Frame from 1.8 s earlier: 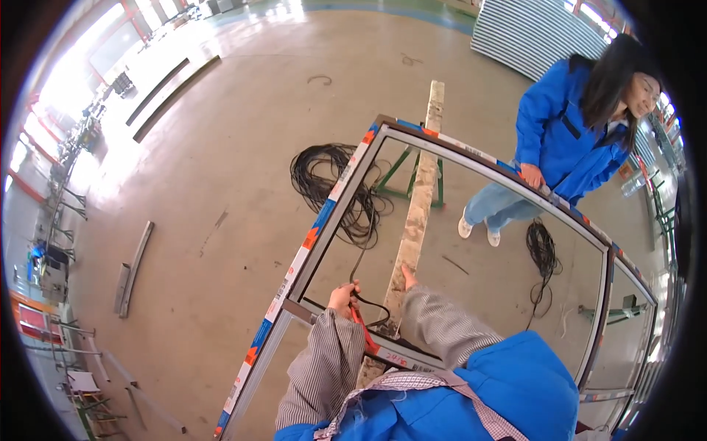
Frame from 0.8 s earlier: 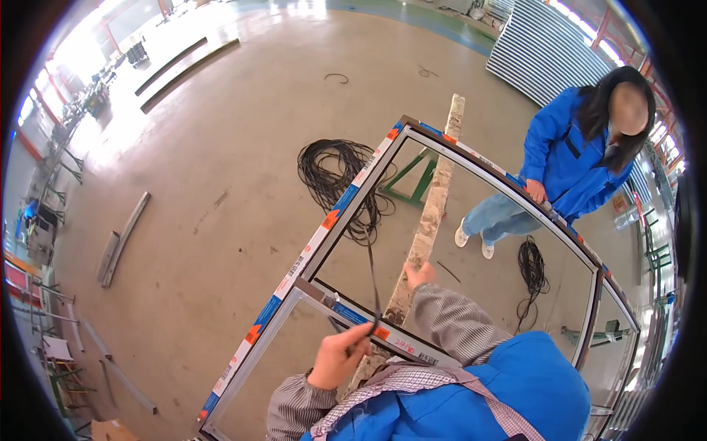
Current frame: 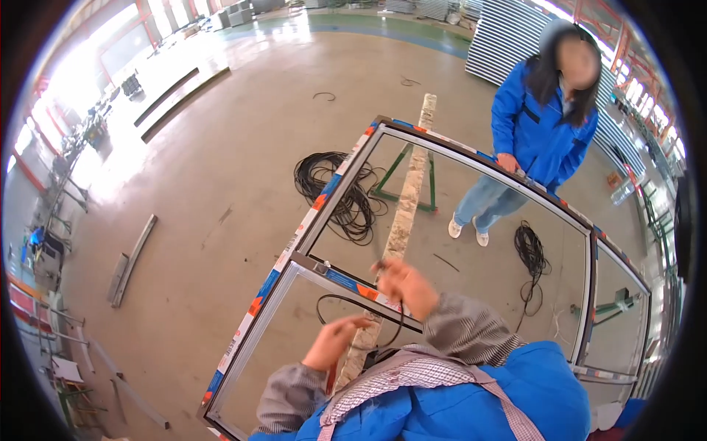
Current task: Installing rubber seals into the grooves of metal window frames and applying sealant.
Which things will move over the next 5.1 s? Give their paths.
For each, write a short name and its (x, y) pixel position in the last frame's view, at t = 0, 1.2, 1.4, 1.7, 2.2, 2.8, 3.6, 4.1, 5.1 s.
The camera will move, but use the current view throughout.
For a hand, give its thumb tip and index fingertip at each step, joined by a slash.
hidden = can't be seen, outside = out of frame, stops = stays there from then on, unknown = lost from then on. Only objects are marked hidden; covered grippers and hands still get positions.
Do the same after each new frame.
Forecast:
red-handled scissors: (333, 373) (287, 341) (222, 367) (160, 408) (314, 373) (393, 345) (382, 343) (369, 343) (369, 363)
long black rubber seal strip: (345, 298) (292, 331) (229, 345) (158, 384) (302, 354) (307, 331) (270, 305) (310, 317) (281, 350)
left hand: (356, 326)/(367, 319) (268, 285)/(270, 279) (155, 317)/(154, 290) (114, 367)/(121, 365) (270, 332)/(282, 323) (311, 320)/(309, 316) (292, 280)/(289, 281) (306, 319)/(308, 320) (319, 342)/(318, 341)
right hand: (383, 281)/(371, 271) (502, 360)/(496, 358) (483, 372)/(475, 379) (444, 365)/(443, 366) (327, 380)/(316, 368) (382, 349)/(395, 345) (378, 350)/(384, 343) (365, 350)/(368, 350) (362, 374)/(368, 368)

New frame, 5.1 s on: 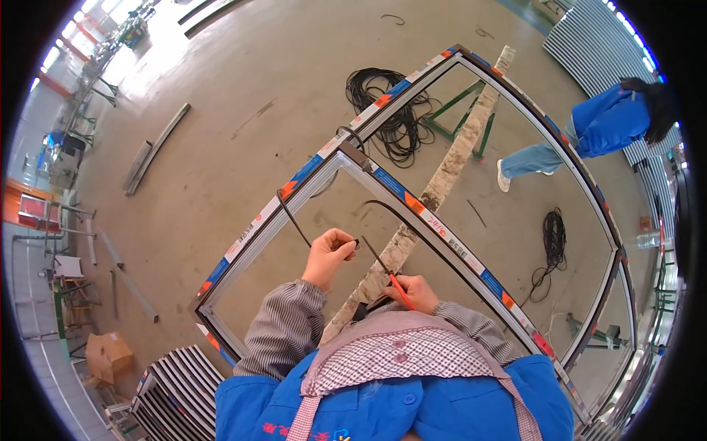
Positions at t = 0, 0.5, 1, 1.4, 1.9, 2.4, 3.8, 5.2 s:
red-handled scissors: (395, 283) (387, 283) (376, 279) (358, 281) (370, 245) (363, 228) (176, 196) (401, 224)
red seal roller tool: (544, 345) (544, 345) (544, 345) (534, 341) (444, 256) (406, 205) (375, 135) (425, 174)
long black rubber seal strip: (308, 243) (345, 245) (341, 235) (327, 240) (314, 236) (302, 237) (200, 157) (436, 154)
left hand: (353, 244)/(352, 242) (391, 250)/(395, 248) (377, 232)/(377, 240) (353, 235)/(348, 247) (365, 206)/(362, 212) (356, 186)/(358, 188) (122, 137)/(139, 110) (396, 188)/(402, 185)
right hand: (386, 293)/(392, 290) (379, 296)/(388, 291) (509, 328)/(514, 319) (536, 350)/(541, 339) (461, 269)/(467, 264) (412, 212)/(424, 208) (359, 161)/(361, 137) (409, 170)/(408, 176)

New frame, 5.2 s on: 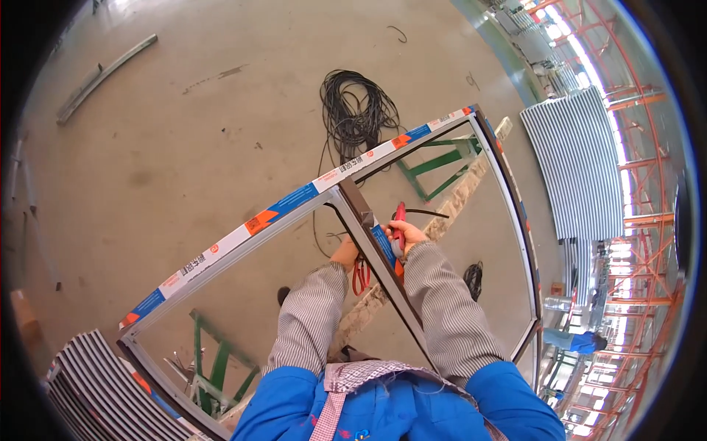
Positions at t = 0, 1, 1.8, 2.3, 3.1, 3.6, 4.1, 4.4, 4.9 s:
red-handled scissors: (361, 273) (313, 259) (319, 270) (312, 321) outside outside outside outside hidden
red seal roller tool: (399, 226) (384, 240) (364, 239) (396, 251) (312, 385) outside outside outside hidden
long black rubber seal strip: (420, 212) (319, 227) (322, 232) (323, 240) (329, 399) (317, 381) (251, 426) (255, 405) (212, 384)
left hand: (365, 234)/(371, 230) (344, 228)/(338, 235) (348, 237)/(345, 241) (347, 254)/(343, 254) (270, 423)/(256, 398) outside (261, 440)/(250, 424) outside/(169, 432) unknown
right hand: (385, 218)/(380, 223) (392, 258)/(399, 248) (382, 250)/(370, 231) (400, 275)/(391, 259) (354, 400)/(356, 395) (345, 390)/(327, 387) (263, 425)/(249, 431) (462, 239)/(447, 239) (363, 228)/(353, 228)

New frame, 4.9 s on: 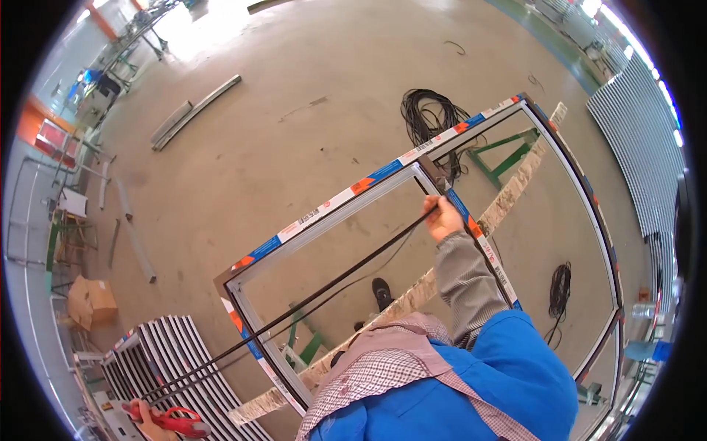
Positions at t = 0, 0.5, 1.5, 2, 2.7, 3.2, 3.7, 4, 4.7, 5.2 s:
red-handled scissors: (175, 419) (143, 384) (189, 377) (143, 420) hidden hidden hidden hidden (168, 368) (178, 370)
red seal roller tool: (168, 420) (122, 388) (185, 374) (129, 417) hidden hidden hidden hidden hidden hidden
long black rubber seal strip: (309, 300) (252, 280) (309, 266) (308, 277) (312, 267) (310, 256) (317, 236) (319, 233) (321, 237) (321, 239)
left hand: (155, 413)/(140, 401) (111, 372)/(102, 361) (167, 353)/(160, 351) (129, 407)/(105, 391) (113, 405)/(90, 388) (104, 401)/(97, 398) (117, 385)/(102, 379) (118, 372)/(106, 370) (108, 357)/(112, 360) (119, 359)/(120, 362)
right hand: (442, 195)/(434, 195) (371, 218)/(365, 216) (397, 205)/(395, 205) (404, 206)/(399, 205) (391, 205)/(387, 206) (388, 199)/(385, 202) (388, 192)/(381, 201) (389, 191)/(382, 195) (402, 179)/(392, 186) (403, 179)/(387, 185)

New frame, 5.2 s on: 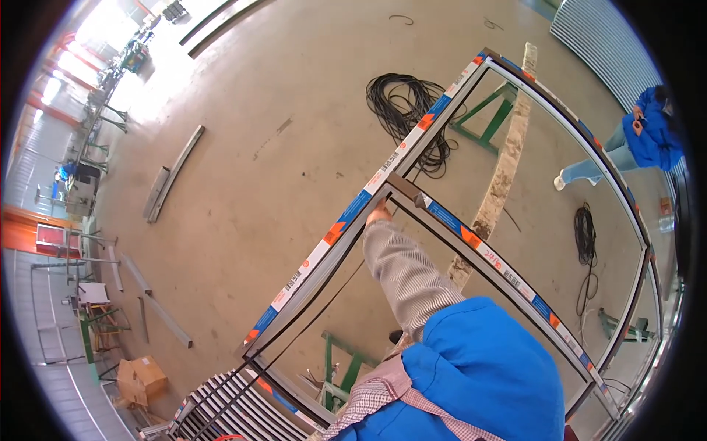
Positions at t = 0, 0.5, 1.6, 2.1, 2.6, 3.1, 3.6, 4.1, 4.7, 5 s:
red-handled scissors: (229, 438) (238, 437) (253, 439) (265, 434) (345, 401) (355, 418) outside outside (248, 423) (261, 416)
red seal roller tool: hidden hidden outside outside (308, 391) (366, 291) (363, 209) (316, 268) (283, 309) (259, 336)
long black rubber seal strip: (313, 298) (317, 301) (328, 303) (329, 316) (318, 361) (341, 358) (276, 359) (213, 381) (208, 396) (205, 390)
left hand: outside outside outside (228, 440)/(229, 440) (280, 376)/(277, 365) (310, 393)/(294, 383) outside (184, 437)/(190, 433) (200, 414)/(206, 408) (215, 405)/(217, 397)
right hand: (383, 196)/(370, 206) (373, 208)/(362, 218) (408, 210)/(394, 215) (408, 207)/(390, 211) (348, 389)/(344, 379) (389, 294)/(380, 286) (372, 204)/(370, 190) (327, 261)/(327, 246) (286, 308)/(286, 294) (265, 333)/(265, 319)

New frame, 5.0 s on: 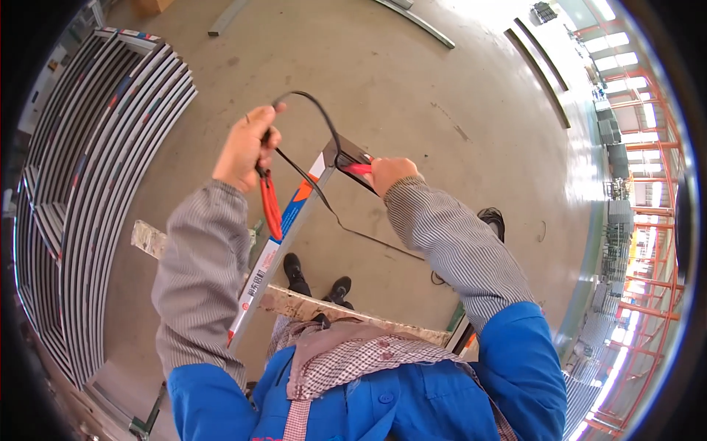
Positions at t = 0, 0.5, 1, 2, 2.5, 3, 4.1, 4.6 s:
red-handled scissors: (268, 198) (276, 234) (291, 263) (316, 273) (360, 283) (349, 288) (385, 276) (379, 263)
red seal roller tool: (363, 169) (407, 203) (486, 248) (469, 239) stops
long black rubber seal strip: (302, 94) (305, 111) (314, 127) (343, 144) (352, 182) (332, 194) (326, 173) (361, 203)
left hand: (269, 110)/(281, 112) (270, 158)/(280, 155) (267, 184)/(275, 174) (310, 194)/(317, 185) (356, 216)/(358, 212) (337, 229)/(343, 230) (324, 174)/(318, 173) (356, 214)/(353, 212)
right hand: (374, 180)/(387, 178) (413, 210)/(424, 206) (488, 257)/(494, 252) (442, 247)/(437, 250) (373, 289)/(367, 269) (352, 306)/(346, 289) (376, 275)/(379, 274) (374, 266)/(378, 270)

